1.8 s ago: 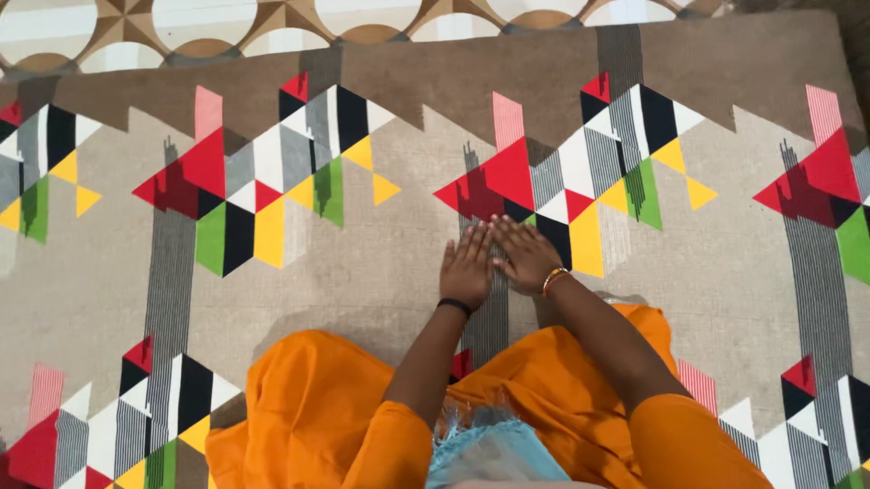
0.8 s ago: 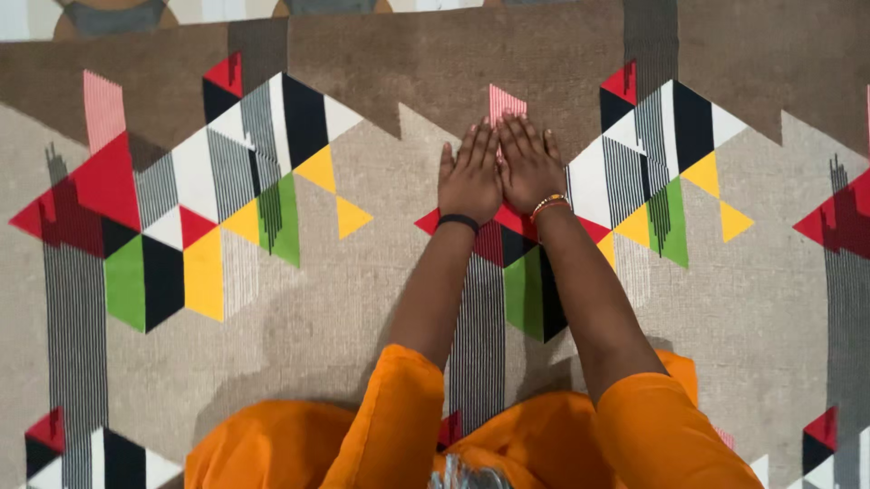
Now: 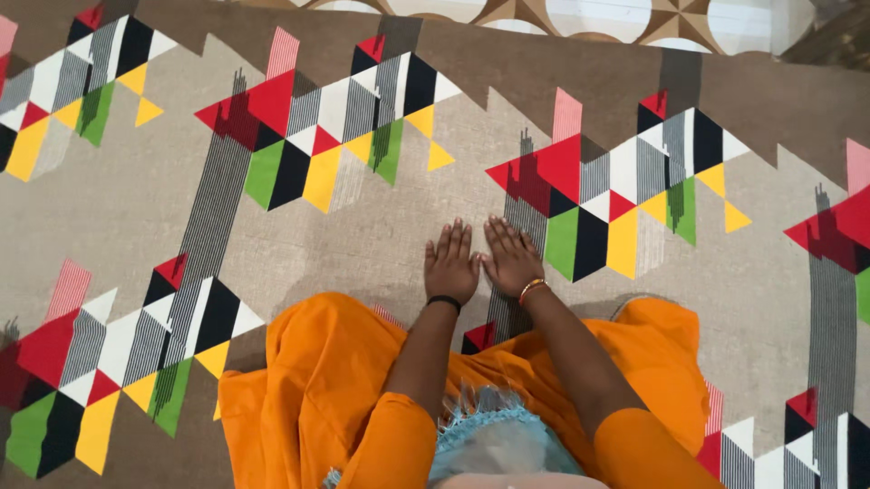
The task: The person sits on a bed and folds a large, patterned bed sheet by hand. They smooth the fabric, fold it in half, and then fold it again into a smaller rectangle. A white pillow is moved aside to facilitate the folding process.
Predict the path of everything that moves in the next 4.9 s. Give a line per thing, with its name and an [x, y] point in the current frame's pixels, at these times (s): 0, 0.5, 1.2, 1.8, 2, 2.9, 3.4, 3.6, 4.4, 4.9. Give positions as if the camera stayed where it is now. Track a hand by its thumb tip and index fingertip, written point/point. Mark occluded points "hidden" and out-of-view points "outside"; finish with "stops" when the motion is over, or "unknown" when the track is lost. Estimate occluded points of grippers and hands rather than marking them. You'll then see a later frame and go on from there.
geometric patterned bed sheet: [401, 251] [408, 239] [397, 240] [415, 236] [413, 237] [413, 237] [413, 237] [413, 237] [413, 237] [541, 235]
left hand: [476, 257]/[466, 227] [480, 196]/[476, 167] [489, 127]/[488, 100] [507, 244]/[501, 212] [510, 278]/[502, 244] [535, 267]/[520, 224] [644, 274]/[638, 223] [669, 300]/[672, 249] [667, 287]/[666, 245] [674, 286]/[690, 259]
right hand: [486, 257]/[488, 224] [485, 197]/[486, 168] [493, 127]/[496, 100] [509, 213]/[519, 182] [510, 254]/[518, 223] [510, 254]/[504, 220] [572, 256]/[576, 215] [623, 257]/[639, 213] [651, 270]/[674, 242] [688, 277]/[709, 258]

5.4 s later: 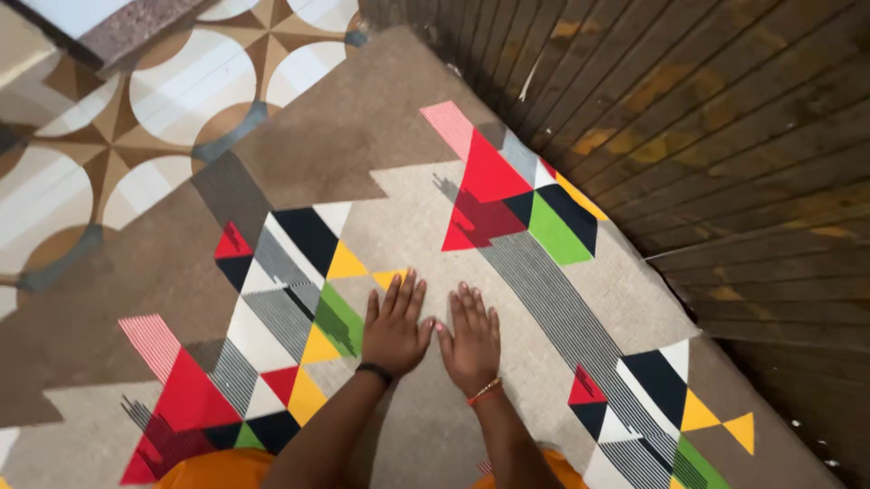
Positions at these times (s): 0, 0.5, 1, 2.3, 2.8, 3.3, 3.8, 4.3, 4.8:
geometric patterned bed sheet: [353, 299] [422, 341] [402, 334] [412, 324] [443, 322] [448, 329] [452, 343] [448, 380] [448, 380]
left hand: [431, 319]/[420, 281] [431, 320]/[422, 280] [471, 407]/[477, 359] [524, 401]/[530, 354] [567, 357]/[581, 320] [577, 332]/[593, 299] [579, 365]/[577, 321] [554, 418]/[543, 368] [594, 469]/[595, 405]
right hand: [440, 324]/[456, 291] [442, 314]/[458, 279] [475, 368]/[494, 330] [548, 403]/[557, 361] [575, 355]/[589, 319] [585, 330]/[602, 293] [585, 323]/[601, 288] [576, 370]/[593, 336] [626, 437]/[657, 405]

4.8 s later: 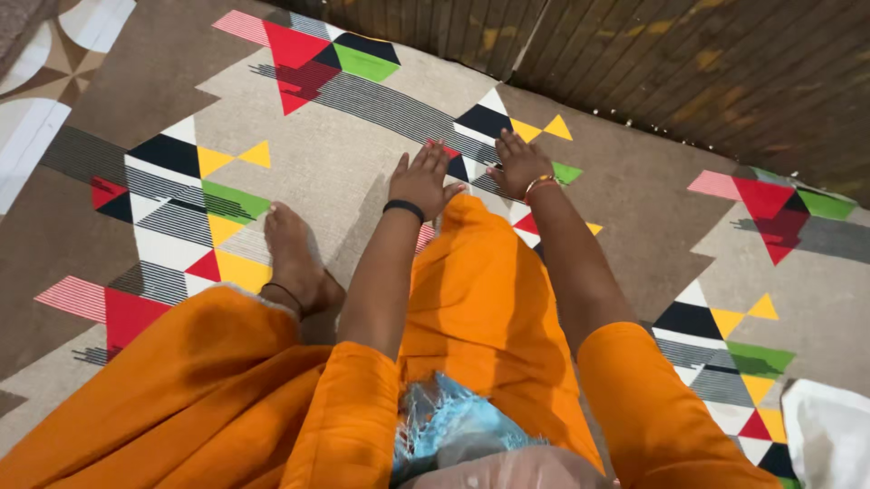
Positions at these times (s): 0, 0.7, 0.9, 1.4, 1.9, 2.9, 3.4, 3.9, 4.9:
geometric patterned bed sheet: [353, 224] [353, 224] [389, 218] [465, 220] [478, 208] [431, 190] [423, 182] [434, 183] [409, 187]
left hand: [463, 185]/[445, 148] [472, 229]/[462, 190] [479, 221]/[466, 179] [499, 156]/[497, 122] [523, 101]/[507, 101] [455, 124]/[460, 97] [452, 106]/[449, 73] [453, 77]/[446, 90] [494, 164]/[492, 140]
right hand: [488, 170]/[498, 138] [467, 205]/[467, 173] [472, 192]/[474, 160] [507, 154]/[516, 128] [513, 145]/[524, 123] [540, 138]/[543, 118] [506, 140]/[522, 115] [464, 85]/[468, 98] [494, 165]/[506, 138]

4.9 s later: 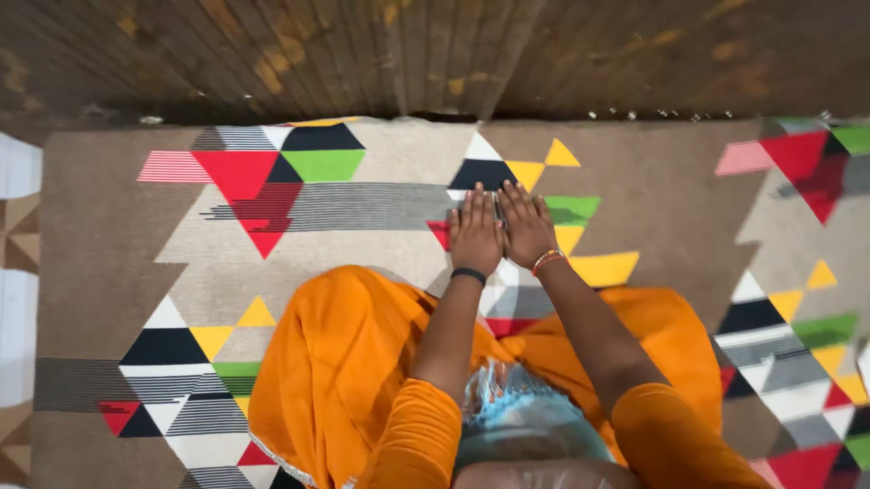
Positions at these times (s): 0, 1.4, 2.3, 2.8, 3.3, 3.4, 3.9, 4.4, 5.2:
geometric patterned bed sheet: [415, 265] [514, 240] [516, 237] [552, 261] [573, 239] [572, 239] [581, 239] [579, 238] [611, 274]
left hand: [499, 223]/[487, 194] [532, 124]/[515, 135] [543, 166]/[541, 130] [579, 214]/[582, 179] [598, 164]/[603, 133] [599, 160]/[601, 131] [602, 137]/[588, 133] [596, 122]/[577, 140] [630, 248]/[648, 215]
right hand: [501, 226]/[503, 190] [532, 126]/[536, 137] [540, 168]/[545, 137] [593, 213]/[599, 177] [606, 169]/[615, 137] [608, 165]/[617, 132] [614, 134]/[616, 126] [607, 127]/[609, 141] [637, 257]/[646, 223]

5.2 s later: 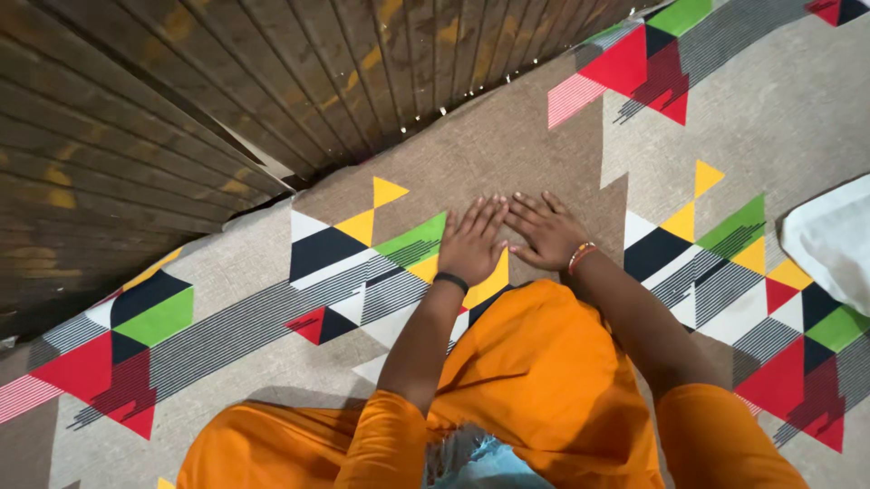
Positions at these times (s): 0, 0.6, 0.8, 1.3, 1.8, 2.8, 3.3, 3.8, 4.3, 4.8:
geometric patterned bed sheet: [496, 278] [505, 264] [505, 261] [503, 253] [506, 244] [527, 257] [534, 255] [533, 249] [528, 240] [521, 222]
left hand: [504, 242]/[503, 204] [504, 187]/[495, 149] [501, 168]/[484, 134] [499, 133]/[484, 104] [483, 105]/[476, 122] [517, 232]/[521, 198] [534, 172]/[530, 132] [536, 130]/[531, 96] [526, 99]/[516, 87] [510, 175]/[503, 137]
right hand: [513, 249]/[506, 211] [510, 187]/[501, 156] [506, 162]/[499, 127] [503, 121]/[499, 92] [489, 96]/[504, 104] [541, 221]/[544, 180] [541, 190]/[549, 150] [542, 127]/[547, 90] [535, 89]/[541, 67] [534, 85]/[542, 62]

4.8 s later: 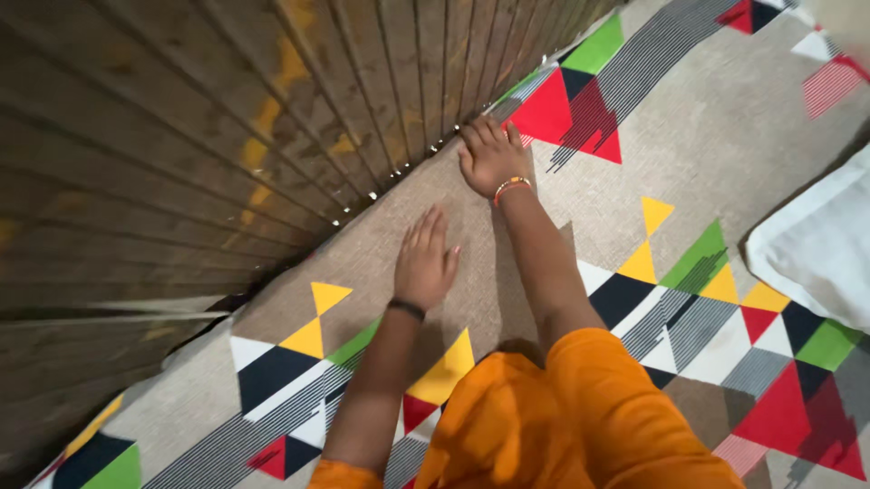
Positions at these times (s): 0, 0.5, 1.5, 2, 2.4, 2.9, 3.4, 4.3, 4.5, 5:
geometric patterned bed sheet: [483, 285] [587, 358] [587, 358] [587, 358] [587, 358] [587, 358] [548, 260] [567, 230] [579, 218] [581, 201]
left hand: [456, 249]/[441, 212] [436, 306]/[417, 267] [467, 351]/[443, 295] [622, 339]/[617, 276] [692, 335]/[705, 275] [581, 289]/[583, 235] [541, 198]/[523, 158] [566, 134]/[559, 101] [579, 137]/[570, 94] [569, 152]/[575, 109]
right hand: [464, 151]/[468, 124] [495, 253]/[517, 208] [511, 285]/[561, 229] [655, 327]/[746, 275] [742, 334]/[827, 282] [646, 264]/[696, 225] [593, 166]/[635, 131] [579, 132]/[591, 96] [635, 142]/[660, 108] [647, 149]/[667, 119]

